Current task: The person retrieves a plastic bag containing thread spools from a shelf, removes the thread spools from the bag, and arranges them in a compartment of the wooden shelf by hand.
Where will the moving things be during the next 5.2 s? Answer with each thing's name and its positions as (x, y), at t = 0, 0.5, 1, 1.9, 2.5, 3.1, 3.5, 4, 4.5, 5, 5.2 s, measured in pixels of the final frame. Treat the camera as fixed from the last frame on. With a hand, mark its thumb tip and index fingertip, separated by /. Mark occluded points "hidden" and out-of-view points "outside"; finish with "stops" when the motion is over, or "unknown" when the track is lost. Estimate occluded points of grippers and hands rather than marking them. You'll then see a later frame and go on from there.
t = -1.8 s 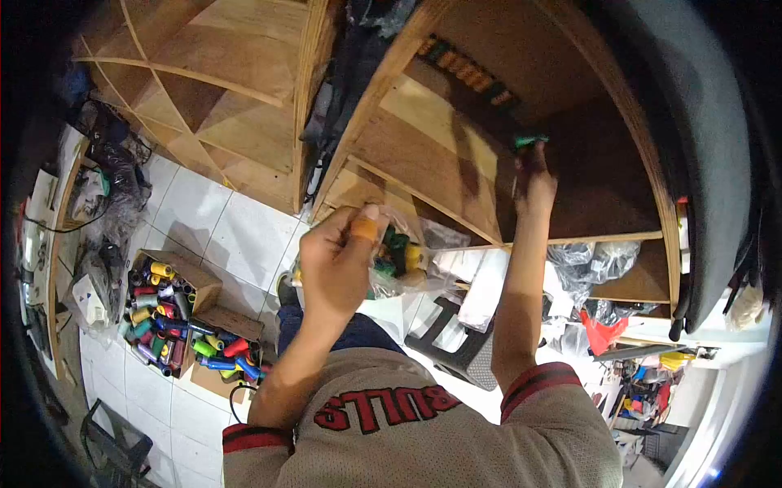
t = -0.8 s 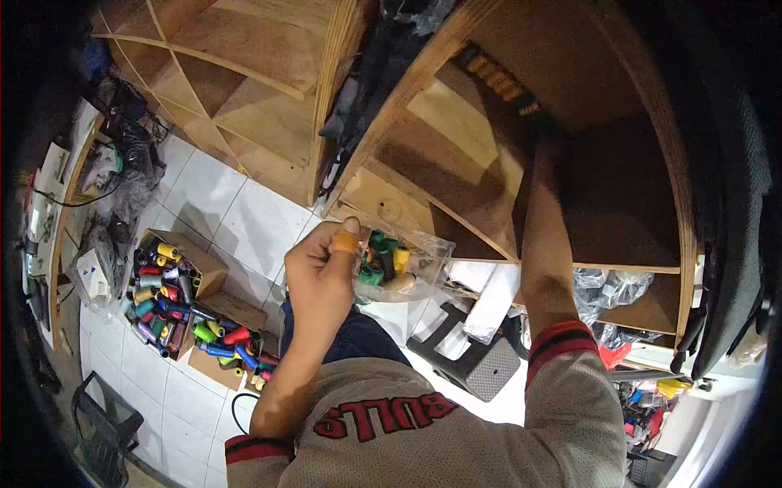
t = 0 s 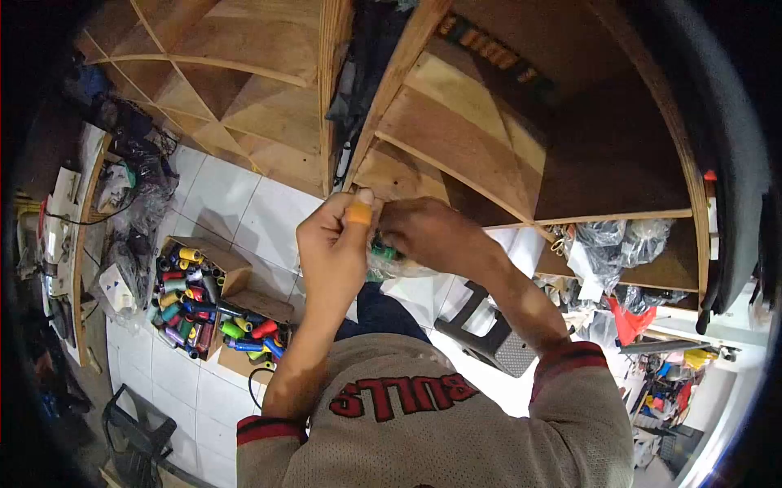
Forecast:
clear plastic bag of thread spools: (389, 259) (399, 253) (420, 227) (375, 208) (383, 214) (372, 224) (387, 208) (370, 209) (353, 206) (356, 212) (357, 212)
green thread spool: (384, 250) (396, 239) (560, 120) (548, 95) hidden hidden hidden hidden hidden hidden hidden
green thread spool: hidden hidden hidden hidden hidden (373, 215) (554, 105) (554, 93) (558, 97) stops
left hand: (365, 196)/(373, 220) (378, 191)/(381, 211) (383, 186)/(390, 204) (331, 180)/(344, 193) (344, 184)/(355, 195) (340, 172)/(355, 185) (347, 176)/(358, 190) (330, 182)/(341, 195) (311, 183)/(325, 193) stops
right hand: (392, 234)/(384, 224) (413, 244)/(404, 222) (559, 114)/(566, 119) (550, 95)/(553, 94) (535, 100)/(525, 94) (383, 226)/(381, 195) (560, 100)/(566, 92) (555, 82)/(561, 78) (557, 80)/(563, 77) stops

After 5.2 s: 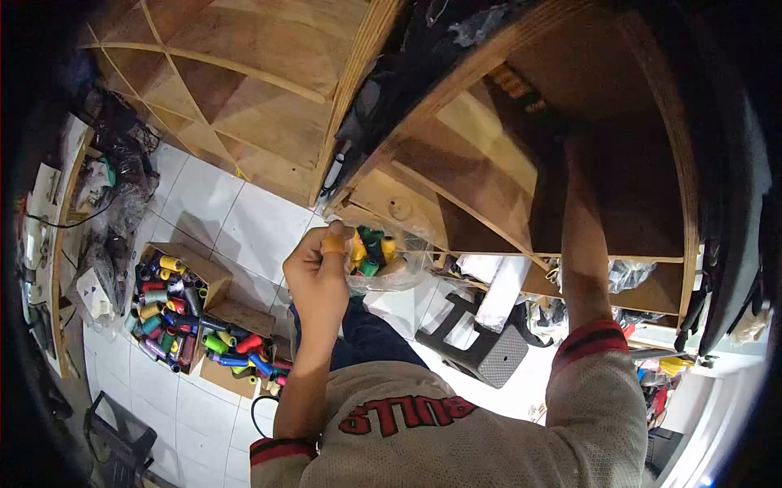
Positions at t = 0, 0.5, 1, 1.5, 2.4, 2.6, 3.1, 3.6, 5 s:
clear plastic bag of thread spools: (385, 256) (401, 298) (408, 310) (425, 306) (406, 269) (399, 270) (391, 259) (394, 287) (370, 259)
dark green thread spool: hidden hidden hidden hidden hidden hidden hidden (403, 250) (483, 72)
left hand: (338, 228)/(349, 237) (372, 232)/(381, 251) (403, 235)/(409, 250) (420, 232)/(425, 247) (352, 232)/(365, 246) (342, 230)/(351, 243) (339, 217)/(352, 233) (376, 219)/(386, 236) (301, 221)/(319, 234)
right hand: (570, 111)/(575, 110) (415, 282)/(399, 257) (399, 251)/(408, 229) (425, 269)/(425, 243) (469, 44)/(480, 40) (465, 43)/(478, 39) (469, 111)/(458, 107) (403, 279)/(399, 277) (475, 69)/(479, 70)

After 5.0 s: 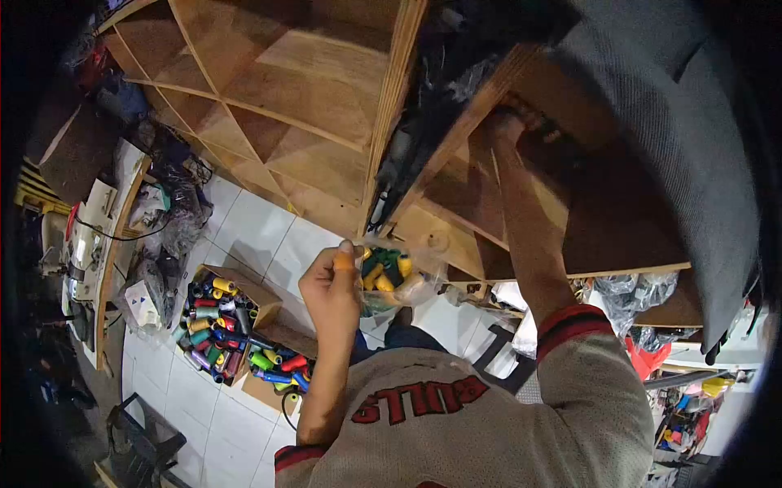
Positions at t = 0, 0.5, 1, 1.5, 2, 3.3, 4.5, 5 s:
clear plastic bag of thread spools: (397, 274) (401, 297) (422, 306) (427, 286) (413, 280) (406, 319) (416, 291) (408, 285)
tan thread spool: (412, 288) (419, 305) (425, 318) (525, 139) (508, 122) hidden hidden hidden
yellow thread spool: hidden hidden hidden hidden hidden (406, 306) (519, 120) hidden
left hand: (345, 244)/(359, 255) (381, 249)/(389, 261) (406, 260)/(412, 276) (390, 251)/(398, 263) (371, 248)/(381, 258) (396, 269)/(403, 285) (379, 256)/(390, 268) (365, 254)/(377, 266)
right hand: (491, 109)/(496, 109) (429, 296)/(421, 291) (439, 319)/(441, 314) (530, 144)/(525, 137) (508, 96)/(519, 94) (409, 314)/(405, 298) (542, 111)/(537, 94) (508, 106)/(520, 107)

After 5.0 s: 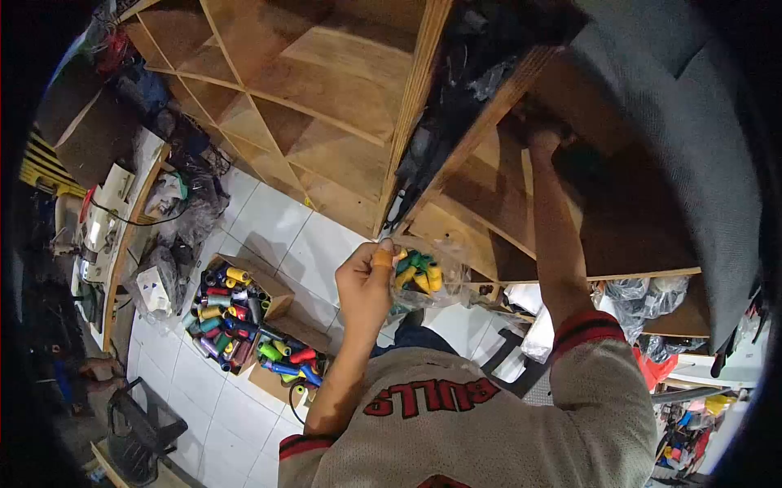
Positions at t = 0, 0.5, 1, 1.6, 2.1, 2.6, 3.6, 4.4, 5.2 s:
clear plastic bag of thread spools: (425, 276) (401, 298) (391, 314) (440, 286) (446, 284) (424, 275) (403, 308) (417, 297) (437, 281)
yellow thread spool: hidden hidden hidden (558, 178) (552, 135) (546, 129) (554, 143) (554, 143) hidden
bright green thread spool: hidden hidden hidden hidden hidden hidden hidden (428, 282) (557, 137)
left hand: (385, 243)/(396, 256) (389, 243)/(396, 252) (385, 248)/(394, 260) (408, 238)/(416, 255) (414, 246)/(422, 260) (386, 240)/(396, 254) (398, 247)/(404, 258) (389, 245)/(397, 257) (399, 242)/(409, 255)
right hand: (527, 109)/(538, 110) (407, 277)/(400, 268) (397, 283)/(398, 269) (560, 184)/(556, 173) (543, 122)/(553, 121) (535, 123)/(541, 123) (405, 297)/(401, 287) (450, 291)/(442, 258) (558, 137)/(565, 132)

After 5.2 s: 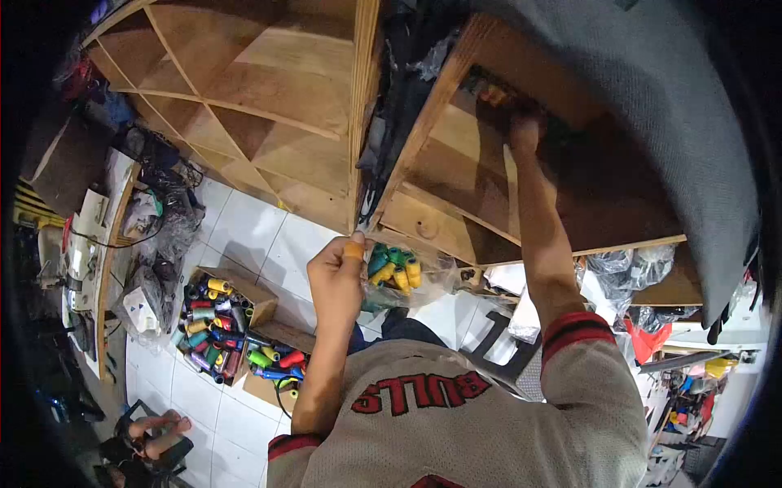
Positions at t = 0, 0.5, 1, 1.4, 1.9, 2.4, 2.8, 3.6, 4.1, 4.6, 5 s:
clear plastic bag of thread spools: (401, 272) (382, 272) (382, 283) (369, 301) (373, 299) (391, 273) (402, 276) (365, 354) (363, 356) (362, 361) (353, 346)
teal thread spool: hidden hidden hidden hidden (367, 280) (462, 222) (503, 197) (421, 266) (357, 252) (402, 283) (377, 267)
left hand: (357, 236)/(370, 248) (341, 241)/(352, 252) (342, 247)/(353, 259) (352, 244)/(362, 254) (351, 246)/(363, 263) (347, 232)/(360, 247) (361, 235)/(366, 245) (413, 294)/(402, 238) (336, 272)/(344, 246) (379, 283)/(387, 287) (366, 277)/(368, 265)
right hand: (524, 113)/(531, 108) (519, 105)/(523, 98) (507, 124)/(498, 119) (375, 282)/(367, 270) (377, 279)/(378, 271) (479, 236)/(461, 210) (528, 209)/(500, 185) (442, 275)/(428, 242) (405, 274)/(394, 263) (408, 224)/(400, 214) (394, 282)/(395, 272)

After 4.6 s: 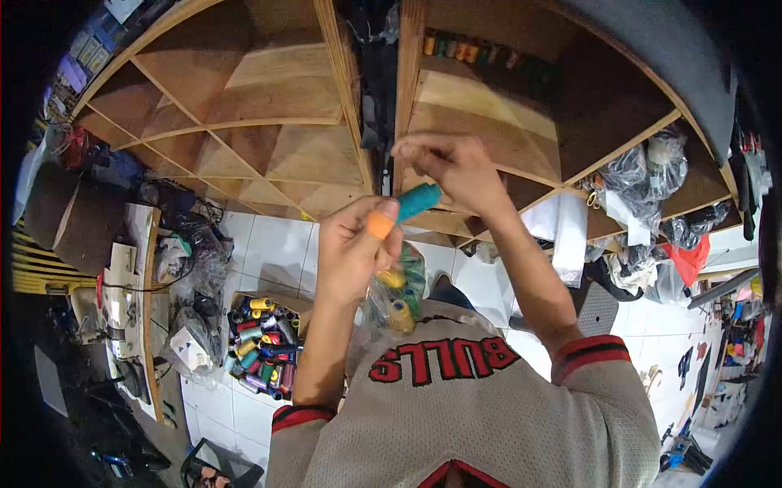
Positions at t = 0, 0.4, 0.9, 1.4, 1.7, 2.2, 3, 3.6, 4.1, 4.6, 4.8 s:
clear plastic bag of thread spools: (393, 290) (383, 281) (384, 279) (389, 277) (397, 273) (415, 265) (414, 270) (402, 259) (387, 246) (407, 258) (403, 254)
teal thread spool: (413, 203) (388, 198) (392, 200) (393, 188) (396, 185) (478, 118) (498, 61) hidden hidden hidden hidden
left hand: (390, 204)/(401, 214) (379, 207)/(380, 201) (390, 207)/(385, 199) (383, 203)/(381, 187) (396, 200)/(381, 183) (405, 200)/(400, 192) (377, 218)/(390, 221) (351, 212)/(366, 211) (363, 218)/(356, 209) (383, 227)/(380, 217) (399, 233)/(396, 222)
right hand: (406, 154)/(399, 152) (411, 218)/(411, 211) (418, 188)/(414, 179) (408, 188)/(401, 183) (412, 197)/(401, 197) (487, 125)/(479, 124) (495, 55)/(498, 51) (471, 92)/(467, 100) (414, 215)/(411, 215) (423, 263)/(420, 238) (402, 277)/(394, 266)

